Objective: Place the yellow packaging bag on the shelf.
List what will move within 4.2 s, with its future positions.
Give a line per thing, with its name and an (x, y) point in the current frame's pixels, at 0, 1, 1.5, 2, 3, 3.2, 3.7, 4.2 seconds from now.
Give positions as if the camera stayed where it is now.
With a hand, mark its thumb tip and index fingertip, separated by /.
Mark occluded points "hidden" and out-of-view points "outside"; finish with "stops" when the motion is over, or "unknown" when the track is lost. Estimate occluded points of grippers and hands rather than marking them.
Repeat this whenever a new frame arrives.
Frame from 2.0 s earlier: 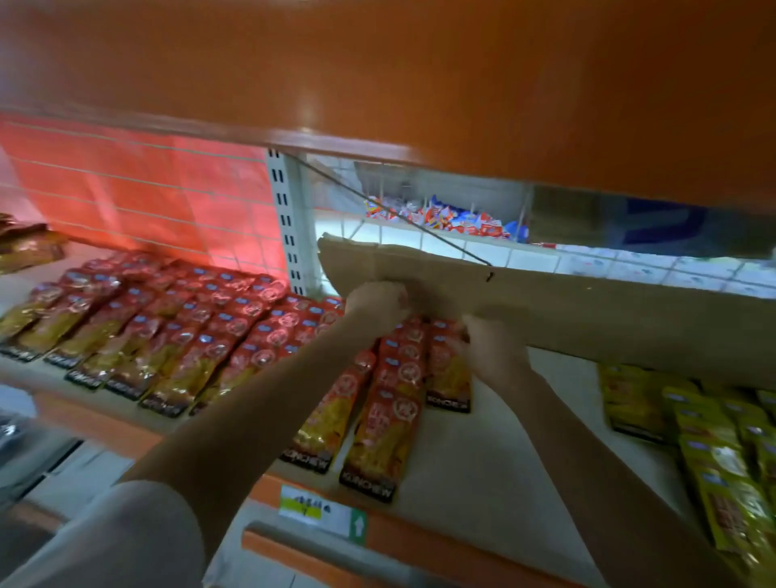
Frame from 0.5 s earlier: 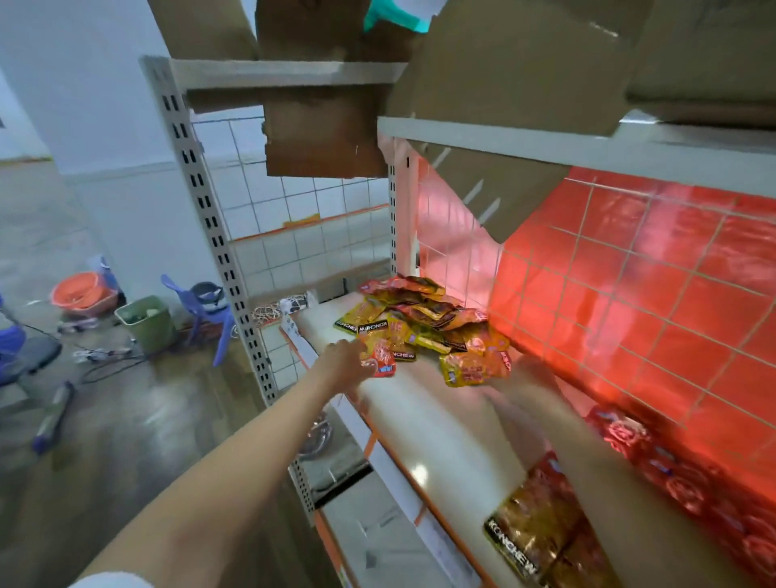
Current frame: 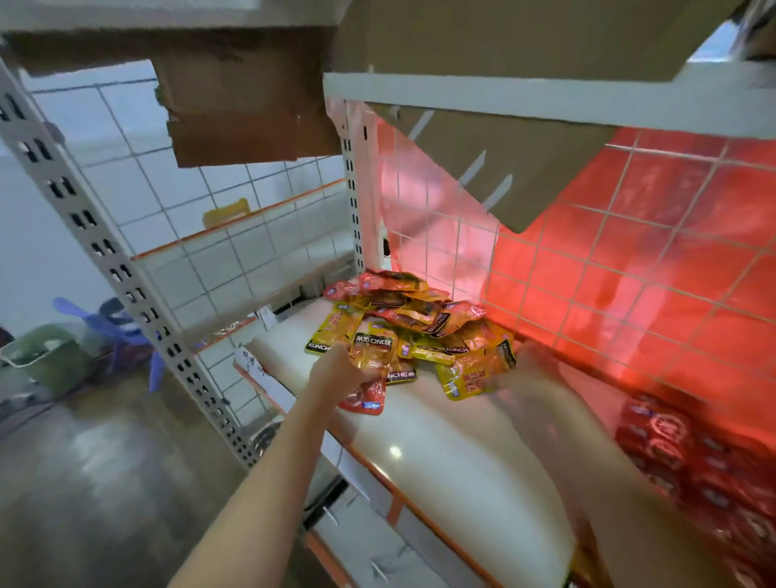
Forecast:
red KONCHEW snack bag: (371, 366) (342, 361) (324, 347) (308, 352) outside outside hidden hidden
yellow KONCHEW snack bag: (478, 370) (407, 382) (406, 377) (390, 375) outside outside hidden hidden
left hand: (386, 373)/(356, 357) (347, 375)/(352, 353) (323, 361)/(322, 338) (308, 340)/(315, 331) (594, 563)/(573, 587) outside unknown
right hand: (469, 381)/(494, 362) (420, 396)/(416, 382) (421, 394)/(419, 385) (394, 398)/(386, 386) outside outside unknown

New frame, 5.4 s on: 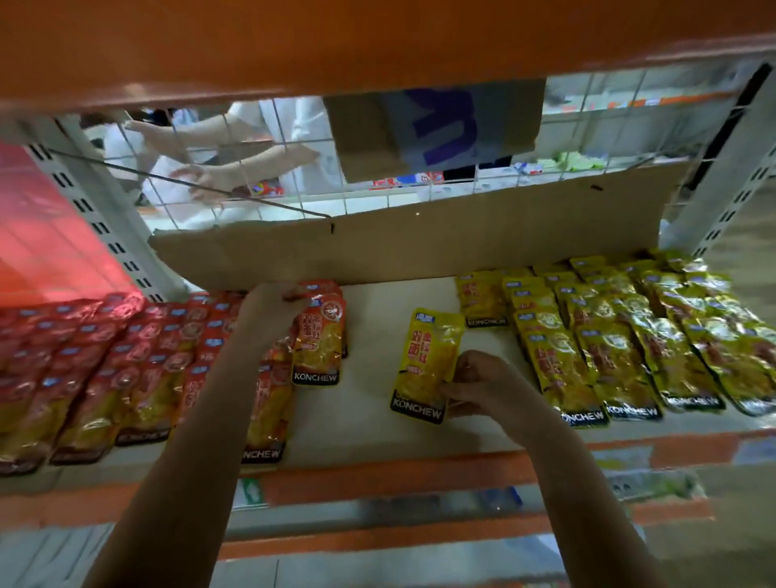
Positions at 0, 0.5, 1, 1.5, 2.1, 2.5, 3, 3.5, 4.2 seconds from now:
yellow KONCHEW snack bag: (427, 365) (434, 364) (489, 308) (487, 310) (484, 311) (485, 310) (475, 296) hidden hidden
right hand: (437, 389)/(440, 378) (450, 374)/(447, 369) (506, 310)/(514, 309) (514, 301)/(515, 304) (515, 294)/(510, 291) (515, 288)/(509, 287) (385, 300)/(374, 282) (105, 382)/(114, 348) outside

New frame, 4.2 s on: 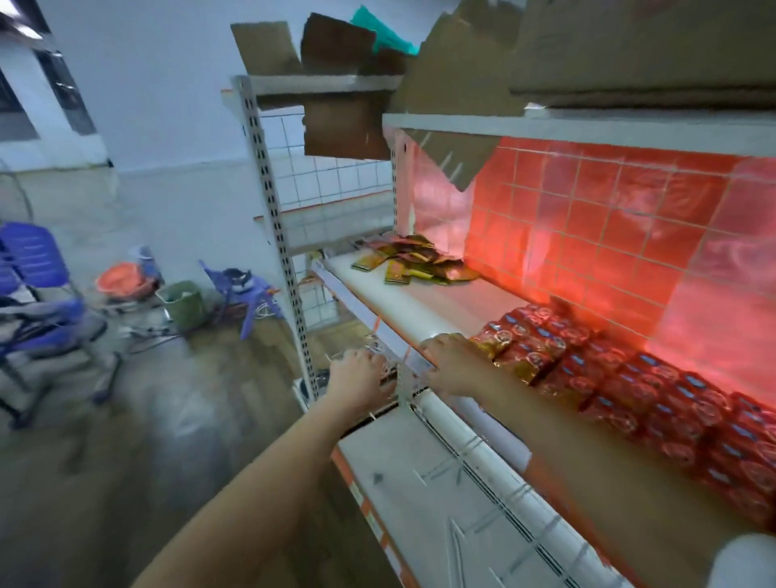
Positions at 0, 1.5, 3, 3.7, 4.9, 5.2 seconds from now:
yellow KONCHEW snack bag: (370, 259) (356, 247) (355, 243) (376, 254) outside hidden
yellow KONCHEW snack bag: hidden (438, 275) (379, 244) (401, 273) hidden hidden
left hand: (395, 377)/(381, 358) (378, 265)/(373, 256) (380, 243)/(385, 244) (409, 255)/(408, 262) outside unknown
right hand: (425, 366)/(425, 350) (434, 281)/(457, 282) (379, 258)/(393, 251) (409, 289)/(402, 290) outside unknown

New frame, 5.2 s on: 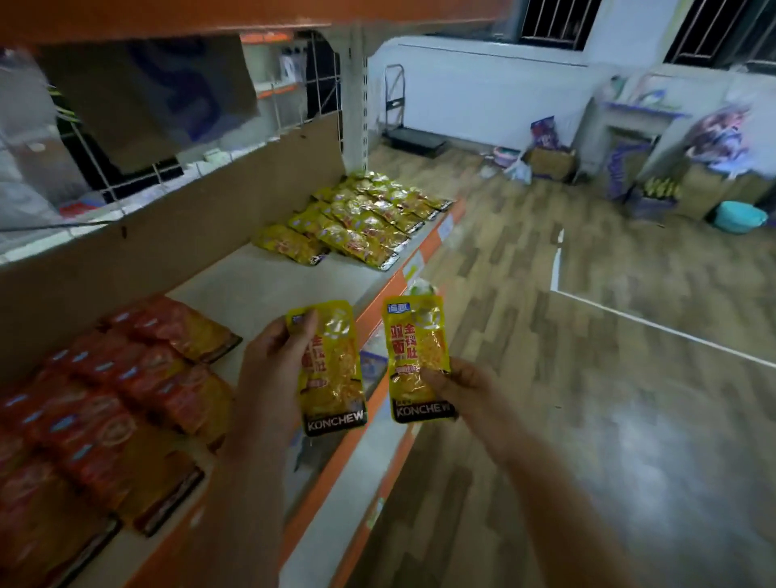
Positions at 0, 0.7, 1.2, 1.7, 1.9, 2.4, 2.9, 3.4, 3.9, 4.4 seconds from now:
yellow KONCHEW snack bag: (327, 369) (331, 238) (313, 240) (303, 232) (301, 229) hidden hidden hidden hidden hidden
yellow KONCHEW snack bag: (418, 358) (366, 233) (334, 256) stops
left hand: (314, 310)/(325, 323) (296, 231)/(304, 237) (291, 240)/(286, 239) (286, 242)/(277, 246) (279, 238)/(270, 243) (135, 402)/(67, 401) unknown
right hand: (414, 367)/(406, 383) (380, 236)/(389, 239) (349, 243)/(340, 246) (343, 241)/(336, 244) (325, 234)/(316, 233) (175, 365)/(133, 351) unknown

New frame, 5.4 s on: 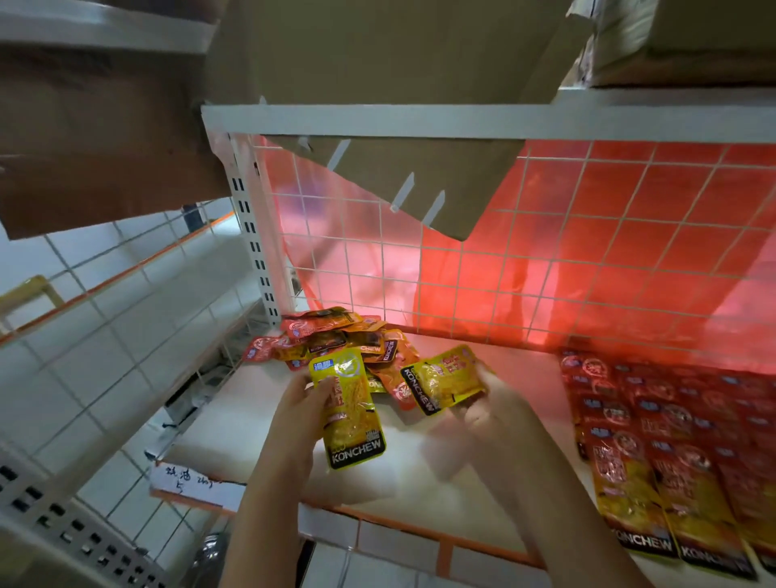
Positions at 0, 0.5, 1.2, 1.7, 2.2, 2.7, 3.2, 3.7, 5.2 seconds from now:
yellow KONCHEW snack bag: (346, 407) (358, 412) (486, 441) outside outside outside outside outside outside
yellow KONCHEW snack bag: (444, 379) (430, 402) (571, 444) outside hidden hidden outside outside outside
left hand: (332, 379)/(336, 373) (342, 370)/(350, 373) (479, 389)/(477, 407) outside outside outside outside outside outside
right hand: (468, 359)/(452, 355) (427, 416)/(420, 393) (570, 473)/(565, 456) outside unknown

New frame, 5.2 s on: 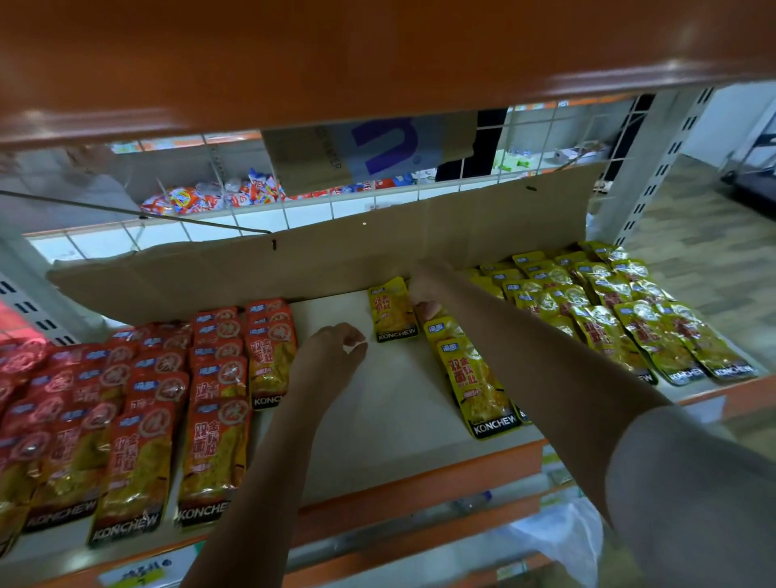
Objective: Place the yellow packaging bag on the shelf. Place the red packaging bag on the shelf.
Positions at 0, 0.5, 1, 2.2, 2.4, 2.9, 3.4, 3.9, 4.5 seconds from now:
left hand: (360, 340)/(359, 336) (360, 317)/(346, 309) (299, 330)/(268, 315) outside outside outside outside outside outside

